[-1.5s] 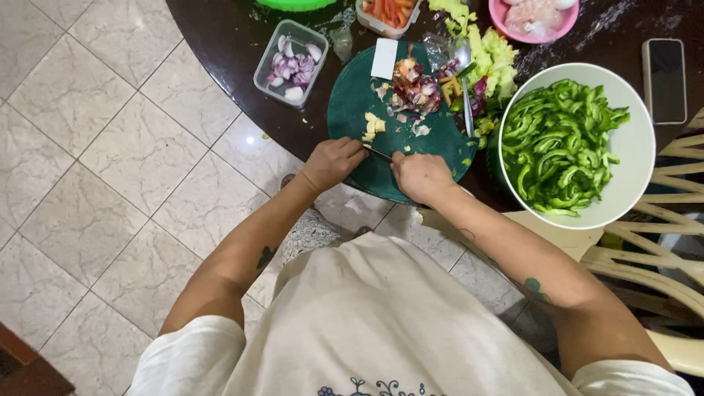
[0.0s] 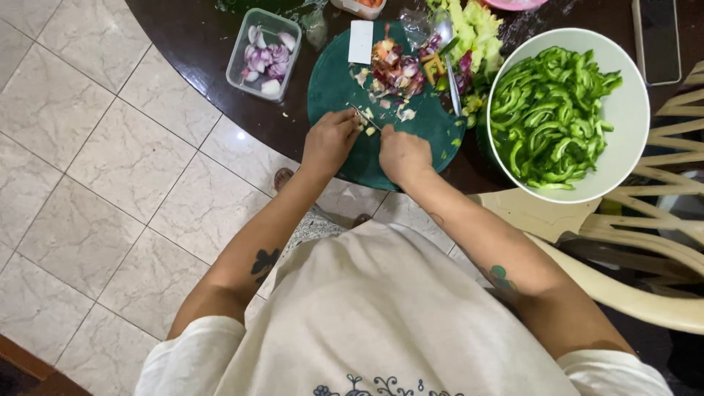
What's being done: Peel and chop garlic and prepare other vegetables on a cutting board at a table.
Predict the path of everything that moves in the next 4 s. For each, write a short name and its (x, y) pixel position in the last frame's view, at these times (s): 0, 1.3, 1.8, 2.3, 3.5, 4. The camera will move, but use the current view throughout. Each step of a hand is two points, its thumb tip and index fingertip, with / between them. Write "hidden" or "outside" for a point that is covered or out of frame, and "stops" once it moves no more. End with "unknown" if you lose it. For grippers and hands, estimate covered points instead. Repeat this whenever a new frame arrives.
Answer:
white-handled kitchen knife: (376, 126) (372, 138) (373, 133) (374, 136) (365, 139) (360, 143)
left hand: (358, 130)/(357, 120) (350, 142)/(344, 126) (355, 130)/(352, 126) (346, 90)/(343, 96) (353, 137)/(348, 135) (340, 154)/(333, 140)
right hand: (387, 140)/(390, 141) (386, 149)/(387, 147) (380, 147)/(386, 149) (378, 147)/(386, 151) (377, 150)/(381, 151) (372, 153)/(375, 151)

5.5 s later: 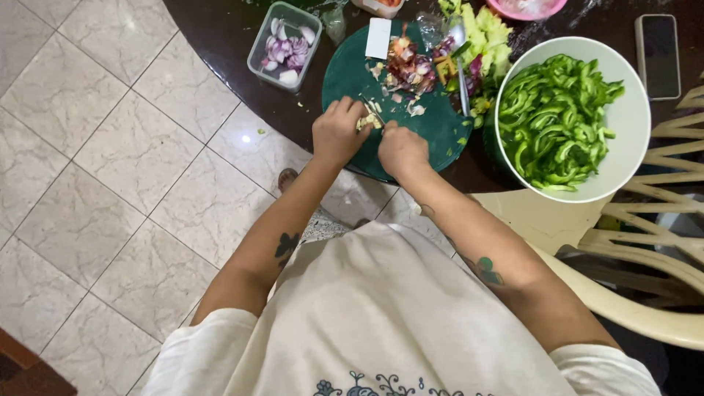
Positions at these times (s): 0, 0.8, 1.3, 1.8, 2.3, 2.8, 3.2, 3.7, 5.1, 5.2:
white-handled kitchen knife: (381, 121) (382, 124) (356, 151) (385, 192) (411, 146) (386, 146) stops
chopped garlic: (368, 118) (356, 116) (349, 135) (351, 139) (354, 143) (362, 144) (301, 109) hidden hidden (231, 109)
left hand: (367, 121)/(359, 118) (342, 135)/(342, 104) (341, 150)/(347, 122) (358, 162)/(356, 155) (338, 155)/(354, 120) (358, 146)/(361, 136) (296, 118)/(294, 104) (289, 116)/(294, 109) (260, 88)/(266, 83) (258, 87)/(267, 83)
right hand: (389, 135)/(391, 135) (389, 135)/(394, 136) (366, 161)/(373, 163) (382, 178)/(383, 177) (375, 158)/(393, 132) (356, 148)/(369, 139) (293, 119)/(302, 109) (317, 117)/(318, 113) (274, 100)/(273, 91) (281, 92)/(283, 87)

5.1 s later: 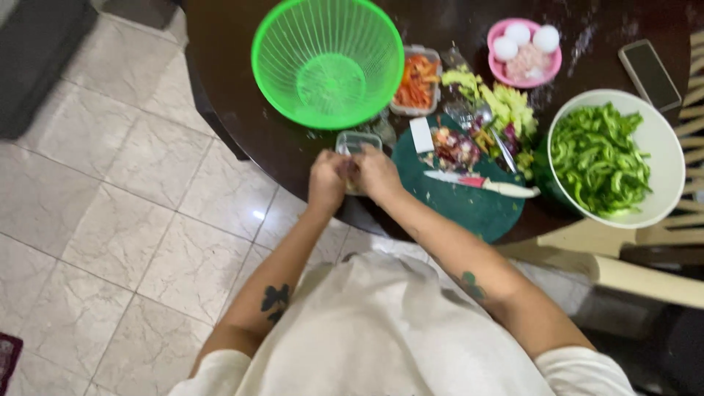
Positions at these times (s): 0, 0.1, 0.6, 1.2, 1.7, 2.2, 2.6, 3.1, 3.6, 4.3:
white-handled kitchen knife: (482, 183) (482, 183) (482, 183) (489, 198) (518, 220) (443, 208) stops
round green cutting board: (459, 178) (459, 178) (459, 178) (459, 178) (459, 178) (459, 178) (459, 178) (459, 178) (435, 187) (456, 196)
metal spoon: (497, 139) (497, 139) (497, 139) (497, 139) (497, 139) (496, 137) (495, 136) (493, 135) (465, 148) (432, 163)
pile of onion and garlic peels: (453, 148) (453, 148) (453, 148) (453, 148) (453, 148) (463, 150) (465, 153) (463, 163) (450, 186) (450, 186)
small white card: (421, 134) (421, 134) (421, 134) (421, 134) (421, 134) (430, 125) (460, 128) (452, 140) (428, 183) (428, 183)
clear plastic wrapper: (462, 114) (462, 114) (462, 114) (462, 114) (462, 114) (462, 114) (462, 114) (462, 114) (437, 117) hidden
left hand: (345, 163)/(349, 157) (343, 162)/(351, 158) (399, 162)/(402, 153) (450, 203)/(466, 182) (435, 166)/(429, 163) (440, 168)/(429, 132) (438, 172)/(450, 139) (445, 158)/(447, 132) (436, 156)/(443, 133) (406, 164)/(416, 158)
right hand: (353, 169)/(351, 162) (359, 161)/(360, 158) (419, 148)/(422, 143) (474, 201)/(474, 194) (496, 221)/(496, 215) (490, 160)/(491, 152) (491, 158)/(496, 151) (499, 170)/(504, 164) (496, 204)/(499, 181) (474, 208)/(466, 192)

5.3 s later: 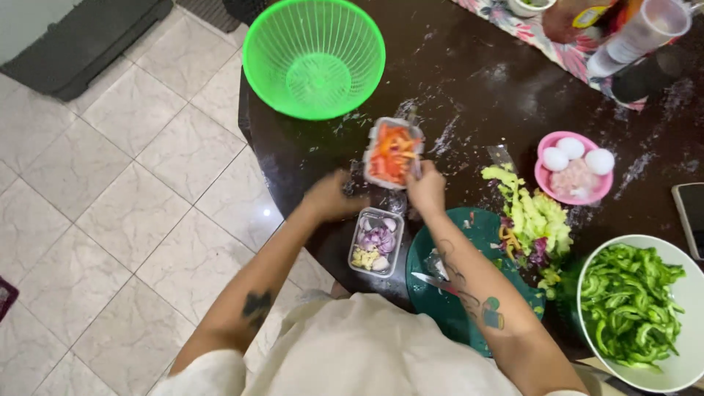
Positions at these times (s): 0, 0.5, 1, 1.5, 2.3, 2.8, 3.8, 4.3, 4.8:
chopped garlic: (364, 259) (355, 267) (305, 182) (287, 172) stops
metal spoon: (416, 163) (391, 158) (375, 176) (494, 198) (554, 293) (565, 369) (534, 184) (468, 99) (407, 195)
clear tub of onion: (376, 242) (368, 252) (318, 166) (296, 157) stops
clear tub of sliced tomato: (393, 153) (378, 166) (363, 186) (345, 175) stops
bowl of sliced green vegetable: (644, 312) (644, 312) (644, 312) (644, 312) (644, 312) (652, 318) (471, 165) (398, 86) (399, 64)
left hand: (366, 204)/(347, 174) (354, 248)/(348, 230) (297, 156)/(298, 150) (412, 252)/(421, 209) (551, 263)/(568, 262) (561, 284)/(557, 271) (412, 188)/(411, 177) (362, 128)/(370, 128) (360, 106)/(366, 107)
right hand: (408, 171)/(416, 167) (394, 183)/(404, 176) (377, 205)/(391, 197) (486, 218)/(487, 228) (544, 324)/(547, 323) (558, 372)/(569, 382) (498, 217)/(508, 205) (446, 134)/(446, 130) (425, 194)/(434, 189)

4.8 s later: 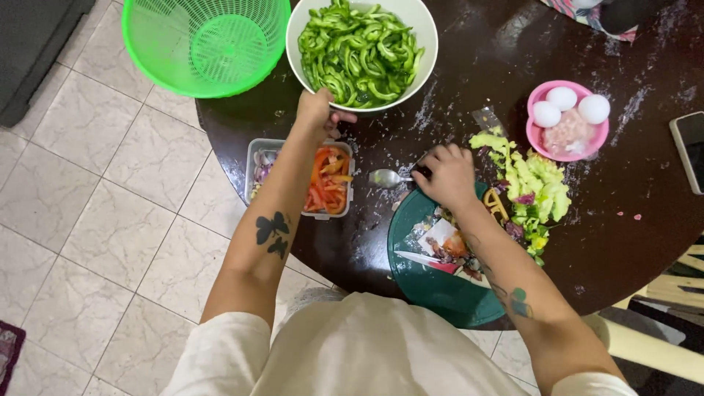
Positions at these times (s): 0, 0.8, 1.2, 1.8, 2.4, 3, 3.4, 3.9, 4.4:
bowl of sliced green vegetable: (361, 44) (440, 150) stops
pile of pale green vegetable scraps: (533, 187) (549, 178) (528, 182) (489, 188) (435, 218) (425, 222) stops
left hand: (328, 95)/(334, 94) (466, 167)/(467, 143) (512, 153)/(510, 118) (511, 204)/(512, 180) (462, 234)/(466, 214) (474, 314)/(479, 270) (468, 290)/(458, 252) (490, 193)/(493, 170) (503, 128)/(507, 104)
right hand: (415, 173)/(424, 166) (510, 188)/(507, 180) (509, 243)/(575, 211) (504, 214)/(527, 194) (496, 302)/(511, 250) (491, 249)/(501, 209) (484, 214)/(479, 209) (534, 205)/(562, 176) (568, 206)/(558, 192)

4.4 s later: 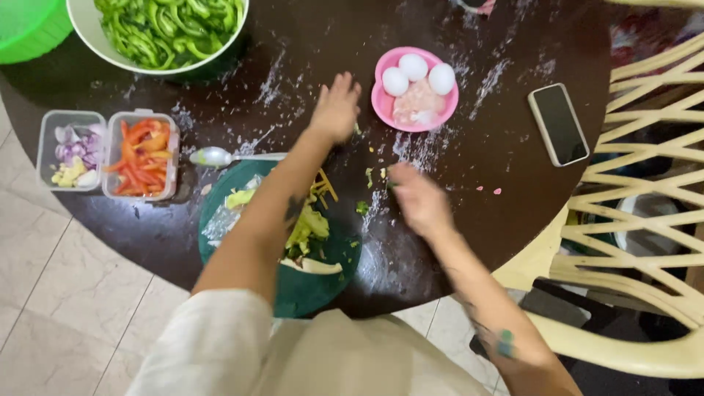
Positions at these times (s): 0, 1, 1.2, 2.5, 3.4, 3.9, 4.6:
metal spoon: (238, 157) (238, 157) (238, 157) (195, 173) (210, 175) (221, 177) (199, 202)
left hand: (354, 109)/(355, 83) (289, 248)/(286, 216) (262, 258)/(268, 240) (247, 177)/(248, 172) (261, 168)/(261, 163) (254, 191)/(250, 185) (256, 282)/(265, 281)
right hand: (399, 187)/(396, 174) (331, 192)/(349, 195) (274, 208)/(280, 210) (255, 311)/(262, 298) (322, 148)/(322, 134) (351, 221)/(341, 205) (298, 252)/(293, 244)

